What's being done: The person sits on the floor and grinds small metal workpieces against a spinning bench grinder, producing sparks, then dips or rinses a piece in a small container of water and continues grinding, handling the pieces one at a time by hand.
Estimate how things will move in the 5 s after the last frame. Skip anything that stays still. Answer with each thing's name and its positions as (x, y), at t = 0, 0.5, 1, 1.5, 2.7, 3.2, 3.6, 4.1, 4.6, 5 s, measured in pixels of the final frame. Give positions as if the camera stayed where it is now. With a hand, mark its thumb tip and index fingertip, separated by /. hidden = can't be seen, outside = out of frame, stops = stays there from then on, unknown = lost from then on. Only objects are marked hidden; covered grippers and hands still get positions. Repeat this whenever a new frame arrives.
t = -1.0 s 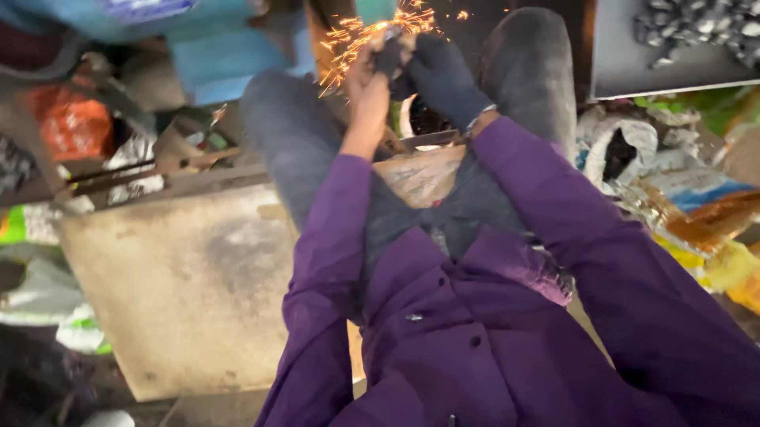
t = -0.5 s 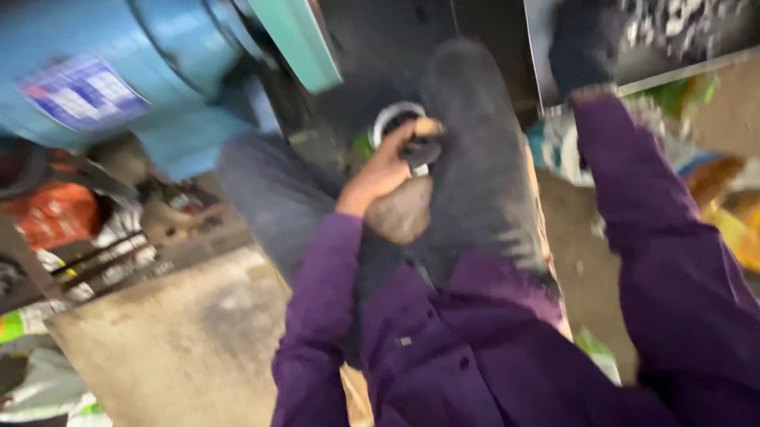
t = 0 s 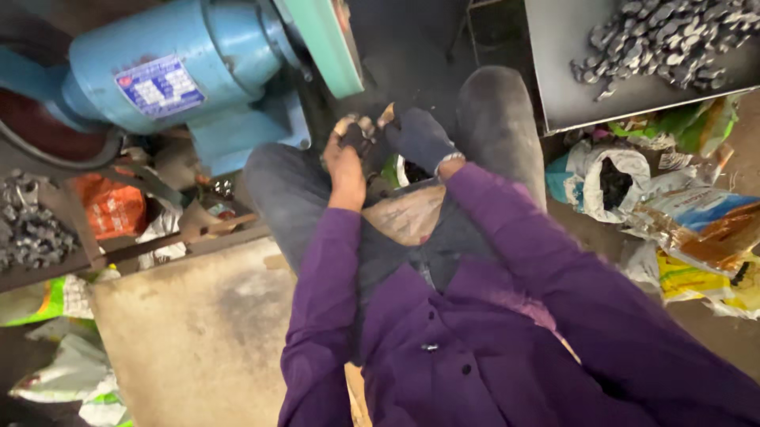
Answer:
small metal workpiece: hidden (368, 102) (376, 96) (384, 90) (367, 99) hidden hidden hidden hidden hidden
left hand: (357, 128)/(355, 114) (363, 120)/(366, 102) (367, 126)/(367, 110) (385, 125)/(378, 90) (368, 116)/(368, 95) (418, 180)/(424, 149) (428, 154)/(431, 132) (360, 130)/(360, 115) (365, 114)/(370, 96) (368, 127)/(366, 114)
right hand: (381, 129)/(380, 122) (369, 101)/(365, 112) (376, 129)/(373, 124) (390, 88)/(385, 91) (377, 110)/(386, 115) unknown

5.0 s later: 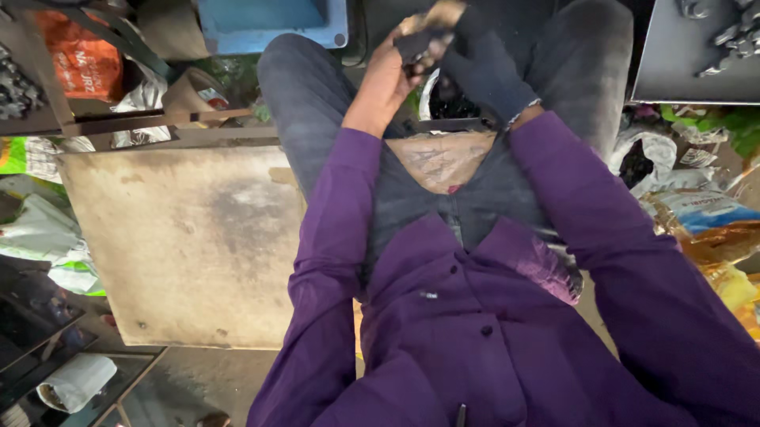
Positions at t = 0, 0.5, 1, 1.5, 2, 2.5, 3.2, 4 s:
small metal workpiece: hidden hidden hidden hidden hidden hidden (435, 1) (452, 3)
left hand: (420, 39)/(420, 20) (442, 33)/outside (426, 18)/outside (435, 20)/outside (437, 68)/(444, 27) (443, 71)/(453, 21) (423, 17)/outside (444, 29)/outside
right hand: (437, 51)/(434, 31) (463, 0)/(459, 6) outside/(449, 6) (445, 28)/(440, 34) (486, 25)/(488, 5) unknown

